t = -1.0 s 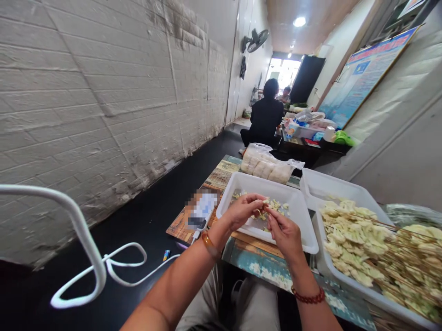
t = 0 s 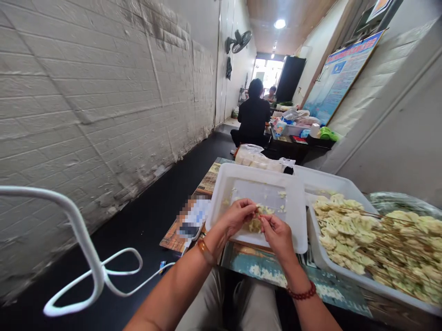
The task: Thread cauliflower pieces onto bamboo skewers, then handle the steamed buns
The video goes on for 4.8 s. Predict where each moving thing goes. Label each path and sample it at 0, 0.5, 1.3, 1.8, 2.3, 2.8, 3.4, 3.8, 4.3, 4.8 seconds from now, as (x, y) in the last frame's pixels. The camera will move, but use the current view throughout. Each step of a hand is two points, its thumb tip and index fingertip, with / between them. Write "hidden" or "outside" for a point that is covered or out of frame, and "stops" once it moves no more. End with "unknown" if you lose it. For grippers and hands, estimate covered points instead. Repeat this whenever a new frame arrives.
bamboo skewer: (265, 220) (271, 215) (291, 223) (304, 239) (297, 236) (285, 236) (284, 236) (292, 246) stops
cauliflower floret: (263, 211) (267, 208) (282, 209) (293, 210) (287, 212) (281, 215) (279, 216) (286, 214) (289, 213) (286, 215)
left hand: (260, 207)/(255, 210) (270, 209)/(264, 211) (278, 210)/(276, 211) (256, 225)/(258, 226) (269, 206)/(267, 201) (259, 202)/(254, 201) (262, 207)/(258, 200) (249, 212)/(250, 209) (248, 221)/(253, 220) (265, 208)/(266, 205)
right hand: (261, 218)/(257, 220) (267, 213)/(263, 216) (287, 214)/(282, 215) (298, 215)/(293, 217) (291, 220)/(285, 218) (279, 221)/(274, 227) (277, 224)/(275, 230) (284, 220)/(280, 223) (288, 219)/(285, 226) (284, 222)/(278, 229)

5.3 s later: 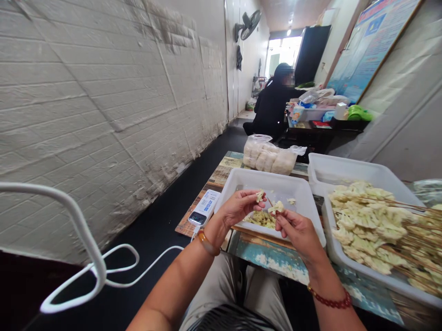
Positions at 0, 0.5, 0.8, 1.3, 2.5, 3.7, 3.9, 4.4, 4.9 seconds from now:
bamboo skewer: (283, 225) (280, 224) (280, 224) (294, 232) (306, 240) (297, 232) (294, 234) (279, 218) (277, 217)
cauliflower floret: (276, 208) (273, 207) (274, 207) (290, 201) (304, 199) (292, 201) (285, 203) (273, 206) (271, 205)
small cauliflower floret: (260, 197) (260, 197) (256, 198) (261, 191) (250, 196) hidden hidden hidden hidden
right hand: (275, 215)/(272, 222) (273, 215)/(272, 228) (273, 216)/(269, 220) (287, 209)/(282, 208) (302, 206)/(296, 204) (289, 210)/(284, 208) (282, 213)/(277, 211) (274, 213)/(268, 212) (272, 214)/(267, 212)

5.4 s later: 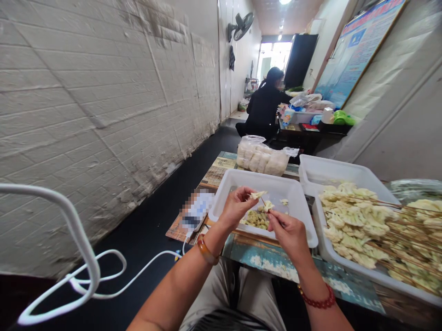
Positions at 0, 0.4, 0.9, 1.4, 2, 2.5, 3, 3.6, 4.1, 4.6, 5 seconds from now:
bamboo skewer: (274, 219) (275, 218) (274, 217) (273, 218) (273, 219) (271, 218) (272, 215) (269, 216) (277, 216) (306, 243) (305, 255)
white plastic tray of loose cauliflower: (263, 205) (263, 205) (263, 205) (263, 205) (263, 205) (263, 205) (263, 205) (263, 205) (263, 205) (263, 205) (274, 209)
cauliflower floret: (268, 207) (269, 205) (267, 206) (268, 205) (268, 207) (266, 206) (267, 203) (264, 202) (273, 204) (301, 211) (303, 226)
long-stemmed cauliflower floret: (258, 195) (259, 196) (259, 196) (257, 195) (257, 198) (263, 202) (263, 200) (263, 199) (270, 201) (295, 207) (299, 222)
left hand: (261, 199)/(256, 196) (263, 202)/(259, 193) (259, 197)/(262, 197) (259, 196)/(260, 199) (261, 200)/(260, 203) (262, 203)/(259, 207) (256, 192)/(265, 197) (264, 198)/(261, 204) (265, 194)/(266, 194) (241, 198)/(244, 194) (246, 221)/(250, 216)
right hand: (269, 215)/(263, 214) (270, 214)/(264, 215) (269, 215)/(264, 212) (271, 218)/(267, 213) (273, 220)/(268, 217) (271, 217)/(265, 214) (270, 213)/(266, 210) (267, 215)/(262, 211) (276, 213)/(270, 213) (300, 221)/(295, 224) (302, 237)/(295, 237)

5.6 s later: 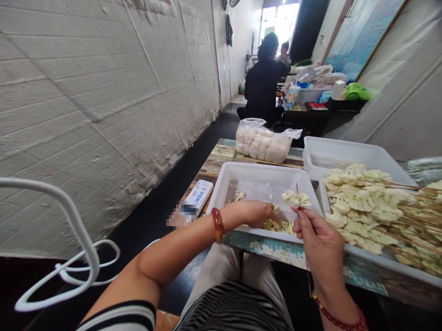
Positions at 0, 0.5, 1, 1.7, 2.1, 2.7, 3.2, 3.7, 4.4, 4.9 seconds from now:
bamboo skewer: (303, 235) (304, 236) (300, 237) (277, 230) (275, 232) (267, 218) (267, 218) (266, 217) (267, 215) (264, 218)
cauliflower floret: (299, 201) (300, 202) (294, 203) (270, 200) (267, 203) (260, 204) (260, 205) (259, 204) (261, 202) (257, 205)
long-stemmed cauliflower floret: (294, 197) (294, 198) (289, 199) (266, 197) (264, 198) (259, 198) (259, 199) (258, 199) (260, 197) (256, 200)
greenish cauliflower floret: hidden (262, 191) (257, 195) (248, 190) (243, 191) (241, 189) (241, 189) (241, 189) (245, 193) (242, 195)
left hand: (263, 227)/(279, 230) (261, 199)/(269, 198) (260, 196)/(267, 195) (248, 193)/(255, 182) (244, 191)/(246, 181) (247, 194)/(246, 185) (243, 190)/(246, 186) (244, 191)/(246, 187) (245, 192)/(250, 192) (243, 189)/(245, 194)
right hand: (298, 214)/(292, 210) (300, 215)/(294, 210) (295, 215)/(289, 209) (267, 211)/(263, 208) (265, 213)/(260, 215) (261, 214)/(256, 215) (261, 214)/(257, 213) (260, 213)/(257, 214) (262, 213)/(260, 218) (259, 214)/(265, 232)

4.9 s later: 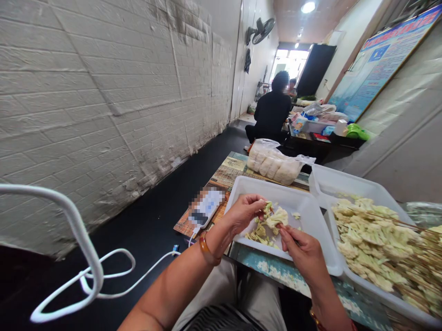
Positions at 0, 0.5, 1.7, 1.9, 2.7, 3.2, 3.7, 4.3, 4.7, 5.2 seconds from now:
bamboo skewer: (284, 234) (283, 232) (283, 231) (283, 231) (282, 232) (282, 231) (283, 231) (284, 231) (286, 228) (291, 247)
long-stemmed cauliflower floret: (276, 216) (276, 215) (277, 213) (276, 215) (276, 216) (276, 216) (277, 216) (278, 215) (281, 211) (280, 207)
left hand: (271, 203)/(268, 208) (272, 205)/(269, 208) (275, 207)/(272, 209) (271, 202)/(268, 206) (269, 201)/(266, 205) (272, 204)/(269, 208) (270, 206)/(268, 208) (273, 208)/(270, 211) (276, 207)/(275, 208) (282, 206)/(276, 209)
right hand: (281, 230)/(284, 250) (280, 230)/(284, 250) (281, 230)/(274, 227) (280, 231)/(273, 228) (281, 231)/(274, 229) (280, 230)/(282, 250) (280, 230)/(284, 251) (280, 230)/(283, 249) (282, 227)/(276, 229) (283, 228)/(277, 221)

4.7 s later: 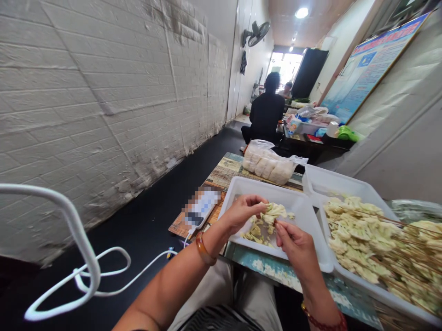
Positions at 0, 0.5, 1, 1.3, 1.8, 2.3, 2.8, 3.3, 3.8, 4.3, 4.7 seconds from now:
bamboo skewer: (279, 227) (284, 245) (281, 232) (278, 229) (278, 225) (304, 245) (316, 256) (316, 263) (313, 263) (298, 255) (295, 254)
cauliflower floret: (276, 215) (273, 212) (275, 216) (274, 214) (276, 214) (297, 214) (312, 226) (313, 233) (307, 233) (290, 231) (287, 232)
long-stemmed cauliflower floret: (275, 211) (274, 207) (276, 211) (275, 209) (277, 210) (296, 209) (306, 219) (307, 225) (302, 226) (284, 226) (281, 228)
greenish cauliflower floret: (269, 209) (269, 205) (271, 207) (267, 206) (269, 208) (291, 205) (302, 215) (303, 219) (298, 222) (280, 222) (277, 224)
left hand: (269, 206)/(268, 207) (275, 205)/(270, 208) (279, 204)/(273, 212) (278, 205)/(271, 212) (280, 206)/(276, 212) (267, 197)/(267, 199) (264, 223)/(269, 227) (261, 227)/(261, 231) (277, 210)/(274, 208) (271, 205)/(269, 206) (271, 206)/(267, 206)
right hand: (276, 226)/(270, 228) (276, 227)/(271, 220) (280, 230)/(275, 228) (278, 227)/(273, 228) (278, 222)/(273, 227) (296, 224)/(292, 221) (307, 232)/(305, 241) (308, 240)/(306, 250) (304, 241)/(302, 253) (289, 239)/(289, 256) (286, 241)/(290, 261)

